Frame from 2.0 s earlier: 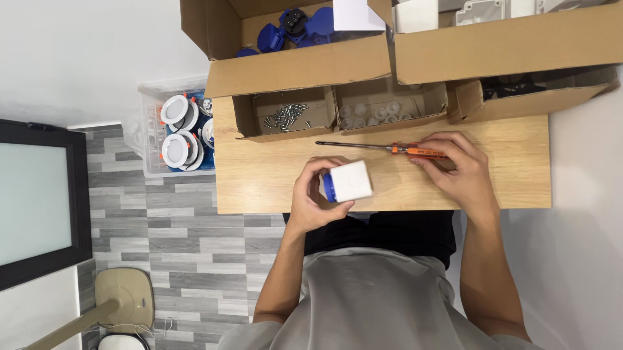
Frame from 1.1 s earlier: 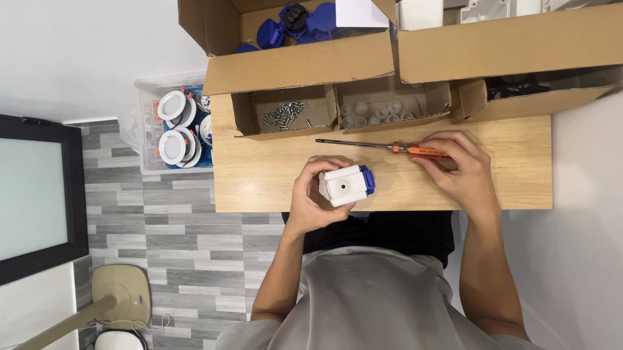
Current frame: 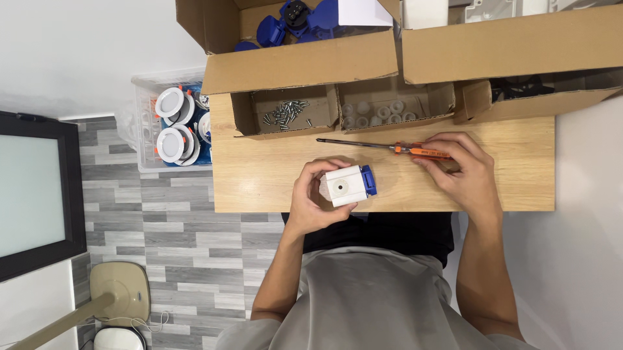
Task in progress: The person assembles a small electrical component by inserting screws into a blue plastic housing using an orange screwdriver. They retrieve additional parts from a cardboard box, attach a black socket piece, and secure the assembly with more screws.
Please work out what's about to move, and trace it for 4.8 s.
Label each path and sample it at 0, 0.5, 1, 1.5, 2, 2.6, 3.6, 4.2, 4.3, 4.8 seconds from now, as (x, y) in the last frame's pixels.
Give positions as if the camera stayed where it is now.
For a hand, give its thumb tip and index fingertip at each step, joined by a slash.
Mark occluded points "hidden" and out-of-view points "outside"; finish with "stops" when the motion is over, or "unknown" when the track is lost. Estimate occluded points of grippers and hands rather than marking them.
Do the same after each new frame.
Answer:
assembled white socket box with blue lid: (349, 185) (345, 179) (345, 179) (344, 179) (344, 180) (344, 181) (345, 181) (345, 181) (341, 185) (220, 178)
left hand: (361, 204)/(339, 168) (356, 197)/(338, 159) (355, 196)/(338, 159) (355, 196)/(338, 160) (355, 197)/(338, 161) (354, 198)/(338, 162) (355, 198)/(338, 162) (355, 198)/(338, 162) (354, 201)/(337, 158) (245, 194)/(202, 157)

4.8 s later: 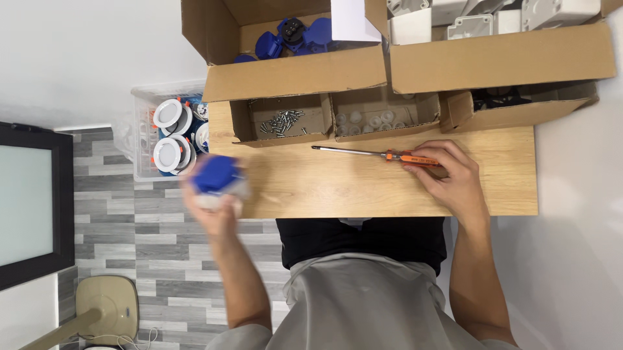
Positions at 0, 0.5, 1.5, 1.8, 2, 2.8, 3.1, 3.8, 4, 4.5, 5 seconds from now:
assembled white socket box with blue lid: (218, 182) (190, 145) hidden hidden hidden hidden hidden hidden hidden hidden hidden
blue socket cover with black core: hidden hidden hidden hidden hidden hidden hidden outside outside (310, 163) (361, 193)
left hand: (242, 197)/(200, 161) (182, 138)/(176, 137) (244, 30)/(238, 16) (322, 28)/outside (347, 36)/(342, 15) (332, 14)/(336, 8) (340, 10)/outside outside (286, 3)/outside (315, 192)/(299, 148) (369, 209)/(368, 175)
right hand: (407, 164)/(412, 155) (405, 163)/(410, 153) (407, 164)/(412, 154) (409, 165)/(415, 155) (409, 166)/(415, 155) (409, 168)/(414, 158) (408, 168)/(412, 157) (409, 170)/(415, 157) (420, 165)/(428, 152) (505, 111)/(510, 103) (493, 76)/(503, 56)

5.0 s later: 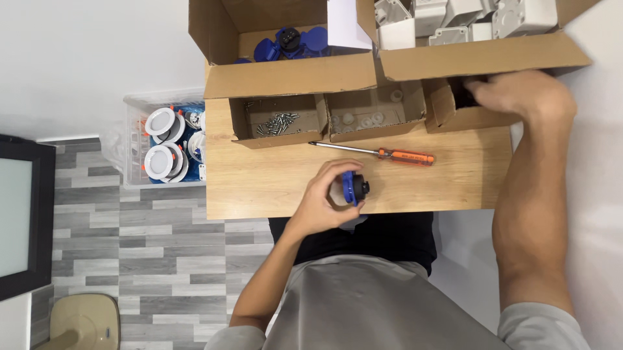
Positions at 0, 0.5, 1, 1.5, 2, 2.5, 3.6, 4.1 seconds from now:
black rubber gasket: hidden hidden hidden (477, 115) (384, 178) (367, 191) (362, 180) (361, 180)
left hand: (362, 202)/(361, 169) (362, 201)/(360, 172) (368, 204)/(361, 170) (363, 206)/(361, 170) (353, 193)/(348, 165) (351, 190)/(355, 175) (353, 189)/(356, 190) (354, 191)/(356, 190)
right hand: (469, 81)/(476, 65) (471, 99)/(494, 80) (459, 95)/(482, 80) (500, 109)/(507, 113) (394, 181)/(400, 174) (389, 193)/(389, 182) (376, 193)/(376, 186) (374, 189)/(371, 189)

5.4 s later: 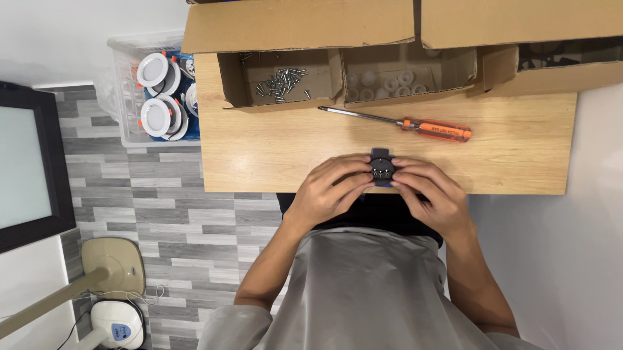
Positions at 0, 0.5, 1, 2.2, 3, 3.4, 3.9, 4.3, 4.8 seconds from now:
blue socket cover with black core: (382, 169) (382, 169) (381, 172) (379, 171) (376, 172) (375, 173) (366, 175) (348, 176) (352, 179)
black rubber gasket: (382, 166) (381, 167) (380, 169) (379, 170) (376, 170) (374, 170) (366, 173) (349, 175) (354, 179)
white plastic housing box: outside outside outside outside outside outside outside (415, 161) (405, 165)
left hand: (371, 178)/(374, 177) (369, 181)/(372, 182) (363, 182)/(368, 185) (378, 183)/(380, 151) (377, 186)/(370, 155) (375, 188)/(370, 156) (372, 189)/(361, 153) (364, 196)/(335, 148) (363, 202)/(334, 158)
right hand: (392, 176)/(391, 175) (393, 181)/(392, 184) (394, 182)/(390, 185) (395, 161)/(390, 157) (493, 30)/(491, 30) outside outside (399, 182)/(438, 134) (387, 173)/(418, 138)

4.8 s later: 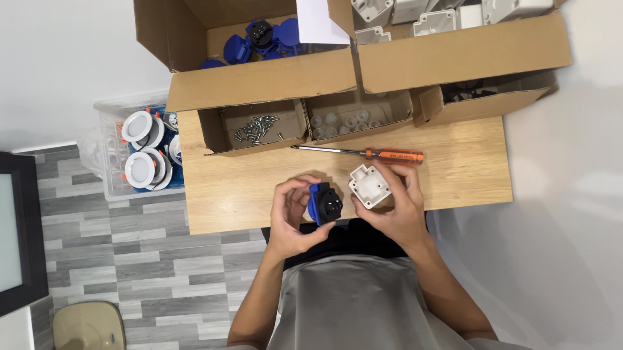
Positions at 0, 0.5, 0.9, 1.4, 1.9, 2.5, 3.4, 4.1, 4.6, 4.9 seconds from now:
blue socket cover with black core: (324, 203) (326, 203) (345, 197) stops
white plastic housing box: (370, 187) (347, 193) (351, 198) (347, 199) stops
left hand: (337, 223)/(306, 186) (339, 226)/(327, 190) (349, 212)/(354, 194) (349, 214)/(352, 194) (353, 220)/(351, 196) stops
right hand: (357, 196)/(376, 162) (344, 217)/(358, 171) (348, 213)/(357, 176) (348, 213)/(357, 178) (348, 212)/(356, 177) (357, 223)/(355, 179) (325, 113)/(351, 109) (323, 94)/(365, 122) (317, 107)/(357, 131) (318, 108)/(366, 132)

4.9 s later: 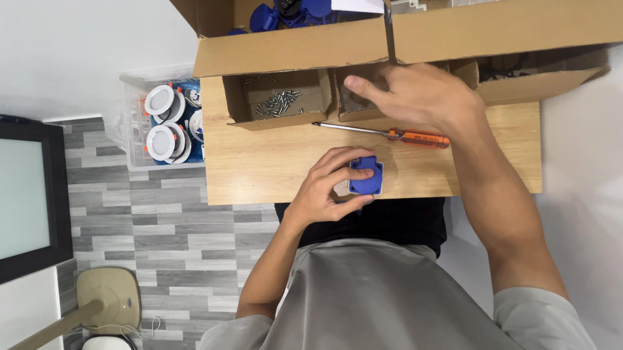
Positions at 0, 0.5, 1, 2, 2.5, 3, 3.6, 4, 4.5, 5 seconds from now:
blue socket cover with black core: (365, 176) (365, 175) (358, 168) (353, 162) stops
white plastic housing box: (365, 178) (365, 176) (357, 169) (351, 164) stops
small translucent white grommet: hidden hidden hidden (379, 104) (364, 174) (358, 179) (354, 193) (365, 198) (376, 193) (398, 173)
left hand: (373, 196)/(370, 176) (373, 194)/(371, 175) (350, 187)/(363, 171) (345, 177)/(350, 160) (370, 187)/(357, 167) (357, 180)/(360, 177) (358, 191)/(359, 189) (371, 202)/(367, 197) (379, 212)/(362, 178) (366, 180)/(339, 145)
right hand: (348, 78)/(394, 109) (343, 71)/(391, 92) (345, 70)/(395, 92) (425, 121)/(386, 110) (420, 168)/(377, 168) (407, 172)/(380, 169) (387, 190)/(377, 181) (378, 206)/(374, 190) (381, 201)/(381, 184) (399, 183)/(404, 166)

